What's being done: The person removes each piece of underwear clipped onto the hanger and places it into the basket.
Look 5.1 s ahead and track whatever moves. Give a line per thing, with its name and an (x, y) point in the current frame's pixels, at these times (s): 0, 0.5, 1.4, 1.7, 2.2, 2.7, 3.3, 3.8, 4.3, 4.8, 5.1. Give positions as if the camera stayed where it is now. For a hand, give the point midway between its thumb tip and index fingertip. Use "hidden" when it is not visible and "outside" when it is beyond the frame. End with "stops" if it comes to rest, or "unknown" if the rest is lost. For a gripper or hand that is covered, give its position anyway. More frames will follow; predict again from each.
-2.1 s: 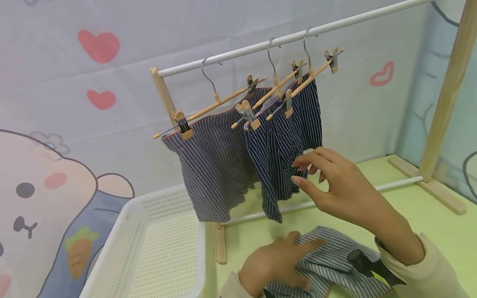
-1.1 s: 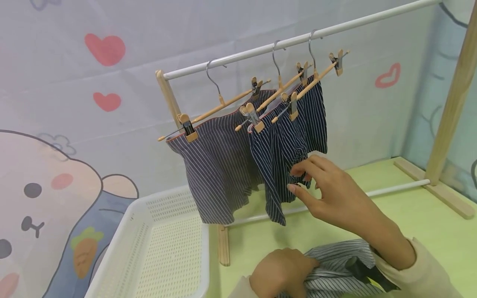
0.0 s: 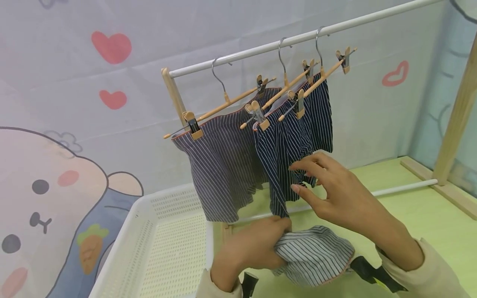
light grey striped underwear: (313, 255) (286, 237) (236, 217) (212, 209) (191, 204) (172, 205) (159, 219) (158, 224) (168, 234) (174, 246) (181, 252)
left hand: (287, 240) (261, 230) (215, 216) (192, 214) (174, 208) (160, 205) (157, 206) (159, 208) (169, 214) (174, 217) (180, 214)
right hand: (294, 176) (294, 174) (290, 172) (285, 174) (282, 168) (276, 154) (269, 146) (261, 134) (261, 121) (255, 116) (251, 116)

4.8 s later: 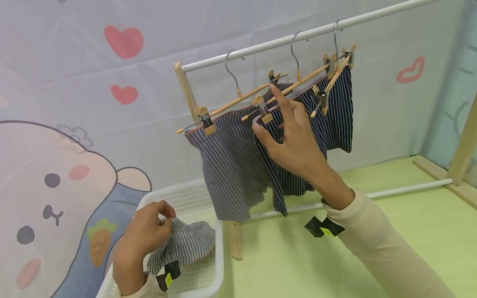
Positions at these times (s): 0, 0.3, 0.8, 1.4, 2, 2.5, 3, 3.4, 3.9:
navy striped underwear: (326, 131) (326, 131) (326, 131) (291, 168) (291, 170) (287, 169) (307, 121) stops
wooden clip hanger: (300, 82) (300, 82) (300, 82) (293, 83) (292, 82) (289, 81) (286, 78) (284, 77) (286, 82)
left hand: (185, 214) (190, 211) (194, 207) (200, 199) (209, 200) (214, 201) (212, 198) (210, 199) (212, 188)
right hand: (268, 111) (265, 111) (259, 114) (265, 106) (265, 106) (265, 109) (267, 111) (262, 113) (260, 117)

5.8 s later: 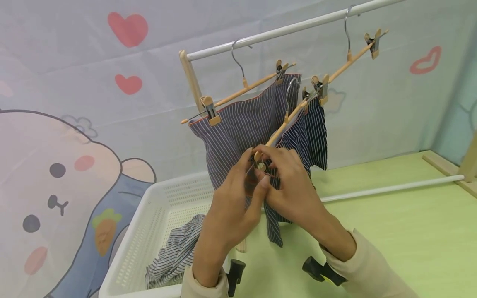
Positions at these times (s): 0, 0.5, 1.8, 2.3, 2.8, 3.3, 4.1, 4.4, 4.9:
navy striped underwear: (307, 145) (306, 150) (304, 160) (267, 204) (268, 206) (268, 209) (281, 213) stops
wooden clip hanger: (286, 123) (282, 130) (282, 142) (275, 150) (277, 155) (276, 160) stops
left hand: (265, 164) (260, 161) (255, 167) (244, 173) (241, 177) (238, 178) (234, 176) (232, 173) (231, 169)
right hand: (261, 160) (256, 168) (255, 178) (286, 154) (303, 139) (314, 135) (320, 139) stops

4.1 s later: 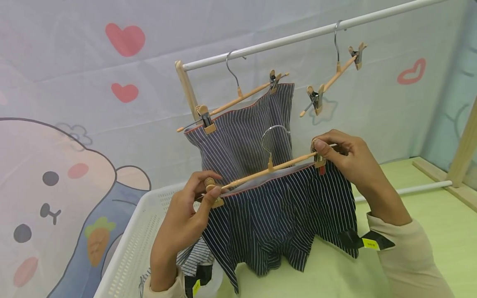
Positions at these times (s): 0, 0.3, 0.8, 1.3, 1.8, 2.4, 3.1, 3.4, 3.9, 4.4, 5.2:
navy striped underwear: (276, 219) (275, 220) (276, 220) (278, 218) (277, 219) (255, 243) (245, 246) (245, 247) stops
left hand: (229, 182) (227, 180) (227, 175) (227, 174) (223, 173) (223, 173) (224, 173) (226, 174) (227, 175) (226, 172) (230, 173)
right hand: (314, 146) (315, 146) (316, 147) (317, 145) (315, 146) (315, 146) (313, 145) (316, 145) (318, 145) (310, 142) (302, 165)

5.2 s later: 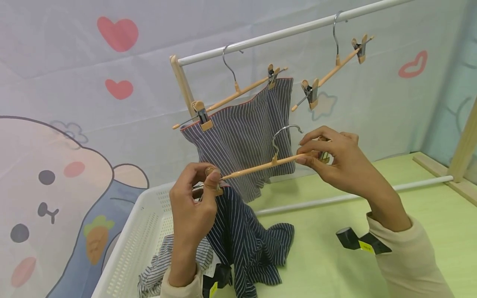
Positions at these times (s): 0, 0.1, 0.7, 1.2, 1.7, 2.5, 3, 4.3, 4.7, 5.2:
navy striped underwear: (246, 243) (246, 242) (246, 242) (246, 243) (246, 244) (246, 245) (260, 260) stops
right hand: (301, 162) (301, 162) (300, 162) (300, 162) (301, 161) (311, 145) (312, 151) (308, 152) (308, 145) (309, 145)

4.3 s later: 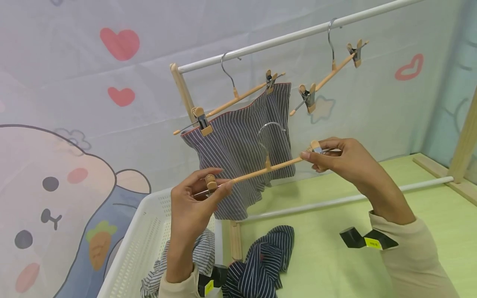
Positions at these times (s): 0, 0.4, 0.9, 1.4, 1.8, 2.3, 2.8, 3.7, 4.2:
wooden clip hanger: (268, 169) (268, 168) (266, 167) (262, 164) (260, 156) (259, 127) (265, 105) (283, 78) (288, 78)
left hand: (233, 176) (233, 176) (231, 177) (227, 176) (227, 172) (231, 147) (239, 124) (258, 97) (261, 96)
right hand: (306, 155) (306, 148) (307, 148) (307, 145) (313, 135) (326, 127) (321, 136) (319, 140) (319, 141)

